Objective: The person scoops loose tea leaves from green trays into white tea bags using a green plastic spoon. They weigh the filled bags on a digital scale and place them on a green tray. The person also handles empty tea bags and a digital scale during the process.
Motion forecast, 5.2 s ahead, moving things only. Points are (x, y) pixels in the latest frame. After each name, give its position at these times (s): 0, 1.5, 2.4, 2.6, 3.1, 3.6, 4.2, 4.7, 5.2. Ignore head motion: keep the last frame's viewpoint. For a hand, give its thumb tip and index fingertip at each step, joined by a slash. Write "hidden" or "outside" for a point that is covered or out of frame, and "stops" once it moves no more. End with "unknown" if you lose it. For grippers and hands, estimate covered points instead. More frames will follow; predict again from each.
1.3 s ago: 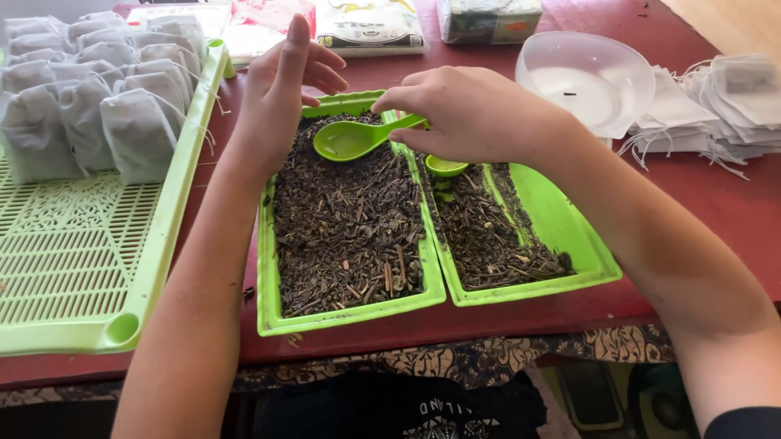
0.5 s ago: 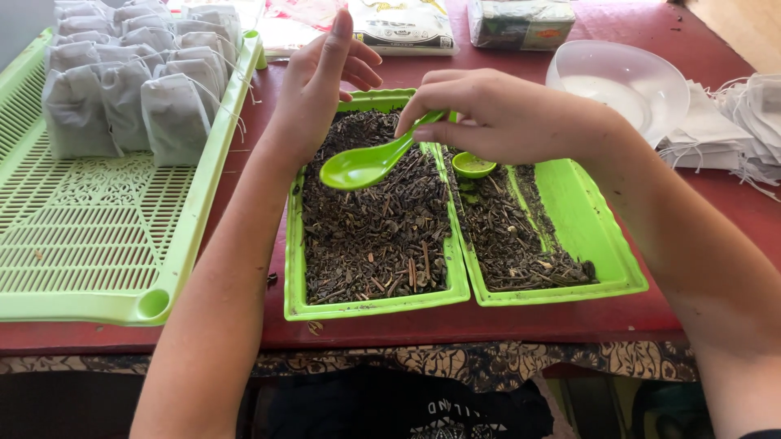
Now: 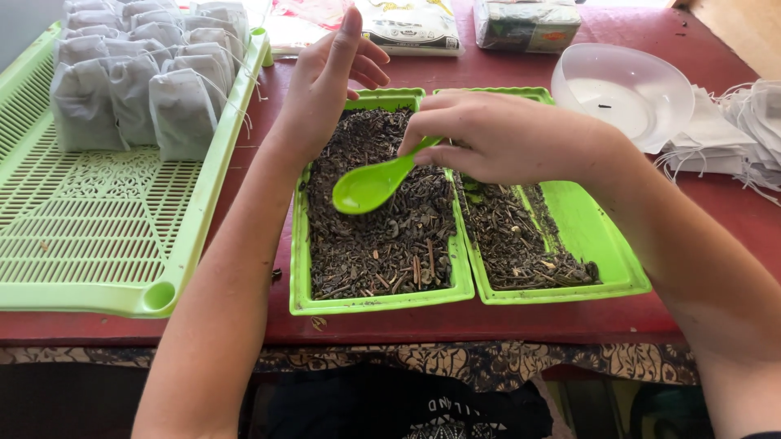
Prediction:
large green plastic spoon: (382, 180) (375, 170) (386, 128) (379, 150) stops
left hand: (348, 20)/(386, 69) (346, 29)/(385, 69) (348, 27)/(385, 70) (351, 26)/(387, 69) (434, 54)/(428, 53) (645, 162)/(622, 129) (733, 140)/(715, 127) (704, 138)/(743, 116) (684, 128)/(735, 107)
right hand: (420, 163)/(407, 160) (414, 162)/(398, 159) (421, 122)/(414, 112) (415, 144)/(406, 129) (519, 94)/(506, 84) (741, 160)/(739, 141) (742, 145)/(729, 132) (769, 140)/(759, 122) outside

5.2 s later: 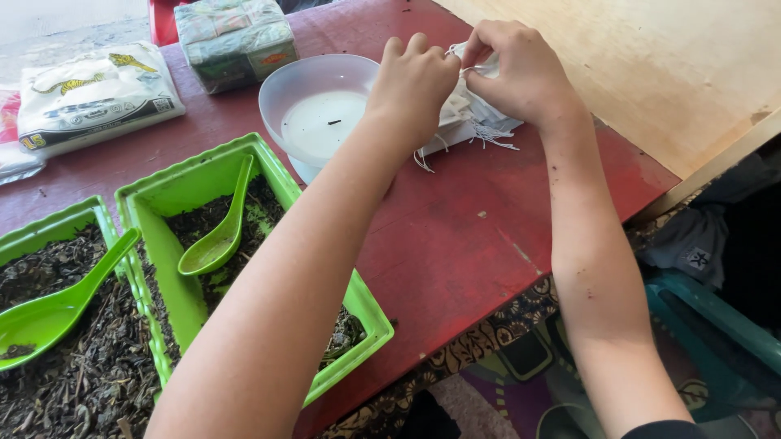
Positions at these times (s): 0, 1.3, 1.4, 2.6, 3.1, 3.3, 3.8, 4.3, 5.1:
white drawstring tea bag: (473, 76) (184, 88) (33, 121) (3, 217) (20, 217) (19, 216) (18, 231) (7, 210) (29, 208)
left hand: (420, 111)/(445, 79) outside/(146, 59) outside/(40, 55) (35, 209)/(13, 203) (38, 208)/(18, 209) (36, 205)/(19, 207) (8, 196)/outside outside (22, 229)/(8, 241)
right hand: (472, 72)/(468, 66) outside (24, 8)/outside outside (42, 219)/(28, 218) (53, 206)/(33, 210) (35, 224)/outside (68, 185)/(88, 178) (20, 185)/(75, 188)

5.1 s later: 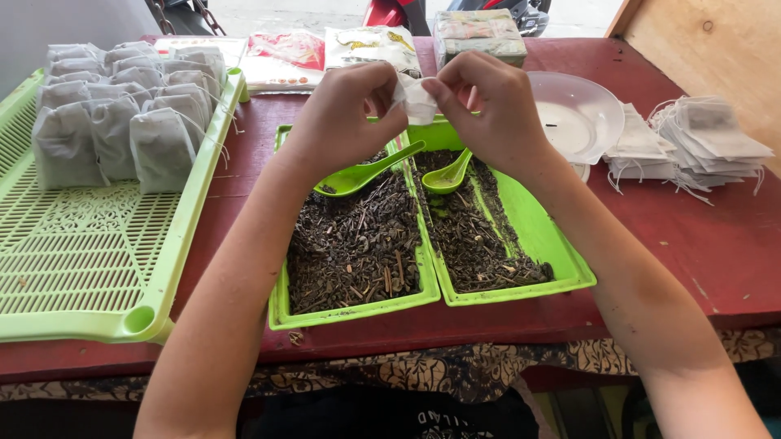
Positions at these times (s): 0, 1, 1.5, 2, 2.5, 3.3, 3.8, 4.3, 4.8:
large green plastic spoon: (361, 174) (361, 174) (361, 174) (361, 174) (361, 174) (361, 174) (361, 174) (363, 168) (384, 142)
white drawstring tea bag: (415, 100) (407, 101) (395, 97) (397, 102) (388, 107) (387, 98) (377, 93) (363, 93) (340, 81)
left hand: (400, 111)/(393, 115) (425, 149)/(416, 34) (415, 126)/(403, 66) (420, 135)/(405, 77) (414, 124)/(406, 93) (405, 129)/(404, 64) (394, 119)/(385, 74) (380, 124)/(364, 73) (355, 104)/(334, 51)
right hand: (425, 84)/(442, 97) (423, 97)/(407, 72) (413, 114)/(406, 72) (420, 100)/(417, 91) (413, 110)/(399, 113) (422, 91)/(401, 96) (425, 90)/(412, 82) (402, 157)/(415, 150) (416, 131)/(427, 126)

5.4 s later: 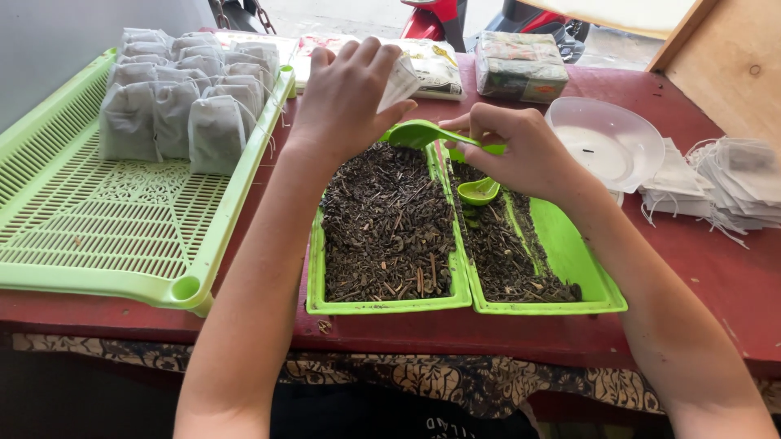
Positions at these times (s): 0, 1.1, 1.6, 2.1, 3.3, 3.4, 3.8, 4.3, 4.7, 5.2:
large green plastic spoon: (427, 134) (422, 183) (411, 177) (402, 138) (403, 189) (403, 190) (412, 185) (407, 166) (409, 165) (404, 159)
white drawstring tea bag: (398, 83) (398, 90) (374, 100) (337, 136) (342, 148) (344, 151) stops
left hand: (412, 107)/(395, 54) (410, 113)/(395, 57) (377, 130)/(370, 78) (322, 148)/(323, 123) (332, 169)/(328, 139) (336, 172)/(336, 134) (341, 176)/(344, 132) (347, 183)/(352, 134) (336, 176)/(336, 125) (347, 181)/(350, 129)
right hand: (456, 147)/(487, 150) (448, 176)/(441, 179) (433, 180)/(429, 172) (435, 133)/(443, 124) (422, 182)/(428, 177) (419, 182)/(421, 181) (419, 174)/(425, 179) (430, 151)/(437, 162) (431, 151)/(440, 161) (426, 140)/(430, 154)

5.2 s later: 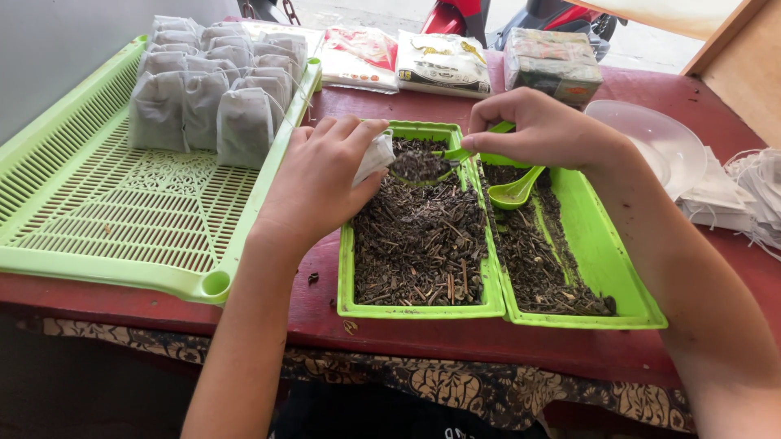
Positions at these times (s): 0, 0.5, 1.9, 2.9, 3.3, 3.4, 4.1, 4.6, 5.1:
large green plastic spoon: (442, 161) (451, 151) (445, 172) (462, 127) (467, 115) (468, 116) (475, 117) (497, 120) (509, 117)
white drawstring tea bag: (375, 156) (384, 165) (405, 175) (433, 137) (438, 139) (441, 141) (454, 148) (468, 156) (454, 159)
left hand: (378, 181)/(385, 127) (398, 186)/(406, 116) (419, 201)/(442, 111) (434, 157)/(448, 104) (440, 150)/(436, 139) (444, 151)/(442, 140) (452, 156)/(451, 149) (462, 163)/(455, 154) (451, 151)/(440, 142)
right hand: (465, 142)/(467, 156) (473, 134)/(482, 150) (458, 165)/(452, 171) (462, 117)/(458, 128) (469, 96)/(471, 104) (468, 96)/(470, 103) (490, 66)/(491, 85) (519, 45)/(491, 51) (548, 29)/(514, 27)

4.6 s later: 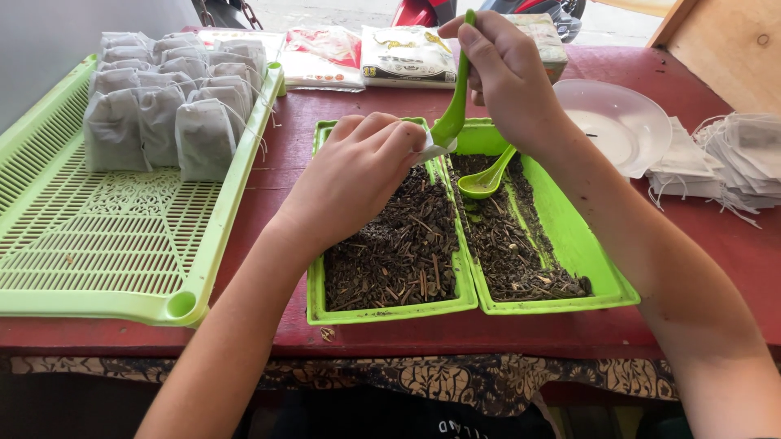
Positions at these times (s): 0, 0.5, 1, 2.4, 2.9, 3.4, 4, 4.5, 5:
large green plastic spoon: (455, 110) (467, 106) (481, 84) (437, 58) (456, 43) (424, 125) (402, 133) (402, 110) (404, 117)
white drawstring tea bag: (427, 149) (414, 154) (405, 141) (389, 137) (369, 126) (356, 117) (361, 119) stops
left hand: (421, 156)/(414, 148) (410, 145)/(398, 137) (387, 126)/(374, 117) (365, 105)/(357, 104) (343, 97)/(334, 89) (326, 91)/(313, 87) (329, 92)/(318, 88) stops
right hand: (466, 32)/(441, 39) (493, 13)/(461, 13) outside/(506, 13) (489, 35)/(493, 20) outside (444, 69)/(440, 71) (432, 108)/(416, 95) (428, 99)/(413, 84) (425, 122)/(405, 110)

